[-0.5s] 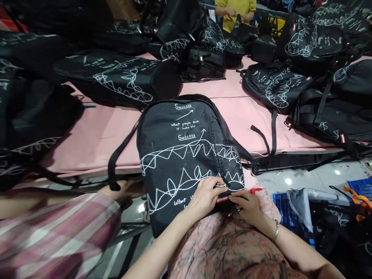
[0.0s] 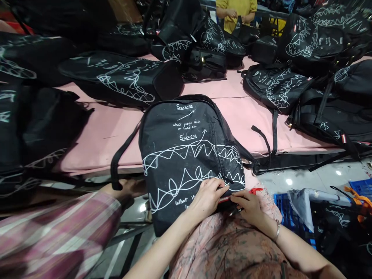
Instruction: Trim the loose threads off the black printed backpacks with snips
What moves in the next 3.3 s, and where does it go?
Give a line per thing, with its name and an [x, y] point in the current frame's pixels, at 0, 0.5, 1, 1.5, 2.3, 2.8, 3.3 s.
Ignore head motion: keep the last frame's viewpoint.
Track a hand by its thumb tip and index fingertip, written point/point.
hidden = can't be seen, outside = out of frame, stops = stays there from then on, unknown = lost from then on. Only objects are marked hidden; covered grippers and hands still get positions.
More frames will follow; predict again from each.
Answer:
black backpack with white print: [189, 159] [189, 159] [192, 161] [192, 162] [190, 164] [193, 161] [194, 151]
thread snips with red end: [241, 209] [240, 210] [240, 210] [239, 210] [236, 210] [245, 196] hidden
left hand: [220, 192]/[231, 188] [221, 194]/[230, 189] [221, 194]/[231, 189] [221, 196]/[228, 191] [217, 193]/[226, 189] [216, 184]/[218, 187] [213, 159]/[213, 148]
right hand: [243, 205]/[230, 199] [243, 205]/[229, 200] [242, 205]/[229, 201] [243, 208]/[228, 202] [240, 210]/[223, 202] [243, 193]/[232, 190] [238, 142]/[235, 142]

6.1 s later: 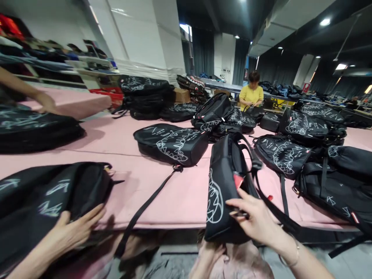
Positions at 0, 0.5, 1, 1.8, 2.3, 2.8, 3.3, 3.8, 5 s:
black backpack with white print: [228, 190] [226, 198] [246, 194] [243, 198] [244, 196] stops
thread snips with red end: [239, 213] [236, 250] [274, 234] [232, 242] [241, 238] [240, 239] [243, 236] [242, 238] [235, 232]
right hand: [242, 217]/[229, 206] [244, 252]/[228, 245] [268, 235]/[269, 226] [230, 248]/[228, 242] [235, 246]/[233, 240] [234, 246]/[233, 241] [238, 242]/[237, 238] [238, 243]/[238, 239] [229, 236]/[228, 232]

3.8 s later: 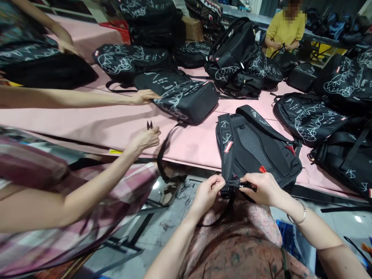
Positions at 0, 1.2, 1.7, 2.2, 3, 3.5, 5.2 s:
black backpack with white print: [257, 150] [257, 150] [256, 156] [246, 169] [242, 167] stops
thread snips with red end: [246, 185] [240, 180] [233, 171] [226, 162] [220, 180] [214, 181] [212, 180]
left hand: [225, 182]/[224, 187] [213, 177]/[214, 183] [229, 186]/[213, 173] [199, 188]/[203, 187] unknown
right hand: [242, 189]/[242, 185] [234, 181]/[234, 178] [216, 167]/[216, 165] [219, 164]/[217, 163] [217, 181]/[214, 180] [214, 182]/[210, 180] [213, 182]/[208, 179]

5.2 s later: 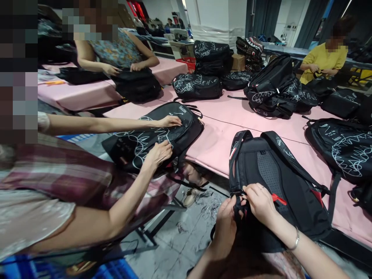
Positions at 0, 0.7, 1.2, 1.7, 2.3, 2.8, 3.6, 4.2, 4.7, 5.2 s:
black backpack with white print: [276, 188] [275, 188] [270, 185] [270, 187] [273, 184] [274, 182] [274, 183] [274, 183] [275, 184] [271, 184]
thread snips with red end: [246, 192] [243, 185] [253, 167] [246, 176] [237, 202] [237, 202] [250, 190] [247, 194] [245, 196] [260, 193]
left hand: [237, 198]/[239, 199] [233, 199]/[234, 195] [213, 220]/[214, 214] [182, 216]/[177, 191] [223, 213]/[218, 186] [227, 213]/[225, 186] [238, 209]/[239, 213] [229, 205]/[232, 197] [232, 207]/[236, 205] [194, 196]/[205, 211]
right hand: [247, 194]/[242, 191] [236, 189]/[237, 187] [244, 162]/[251, 167] [241, 175]/[243, 175] [240, 204]/[235, 200] [242, 203]/[236, 202] [241, 190]/[241, 197] [251, 195]/[247, 190] [249, 197]/[244, 196] [257, 179]/[253, 180]

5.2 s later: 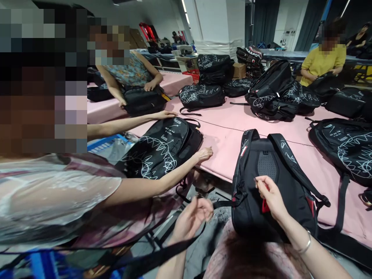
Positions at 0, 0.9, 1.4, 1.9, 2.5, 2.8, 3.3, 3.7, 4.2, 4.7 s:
black backpack with white print: [272, 186] [274, 186] [271, 187] [266, 187] [271, 195] [272, 185] [273, 185] [274, 184] [276, 186] [277, 187]
thread snips with red end: [262, 195] [247, 187] [245, 186] [242, 198] [248, 198] [252, 196] [250, 193] [249, 189] [252, 198] [253, 192]
left hand: [200, 199]/[211, 213] [229, 187]/[230, 183] unknown
right hand: [258, 182]/[255, 182] [236, 191]/[240, 192] [234, 191]/[238, 192] [233, 203]/[236, 201] [238, 204]/[242, 203] [242, 200]/[244, 200] [242, 192]/[247, 200] [243, 190]/[246, 197] [246, 199]/[249, 197] [248, 193]/[249, 191]

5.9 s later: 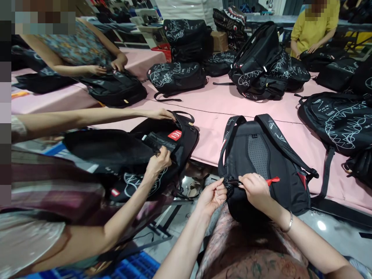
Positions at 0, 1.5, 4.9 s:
black backpack with white print: [266, 169] [267, 169] [244, 167]
thread snips with red end: [239, 183] [248, 177] [255, 163]
left hand: [223, 180]/[217, 187] [230, 181]/[227, 185] [237, 176]/[238, 166]
right hand: [241, 184]/[238, 180] [244, 179]/[244, 174] [252, 170]/[254, 160]

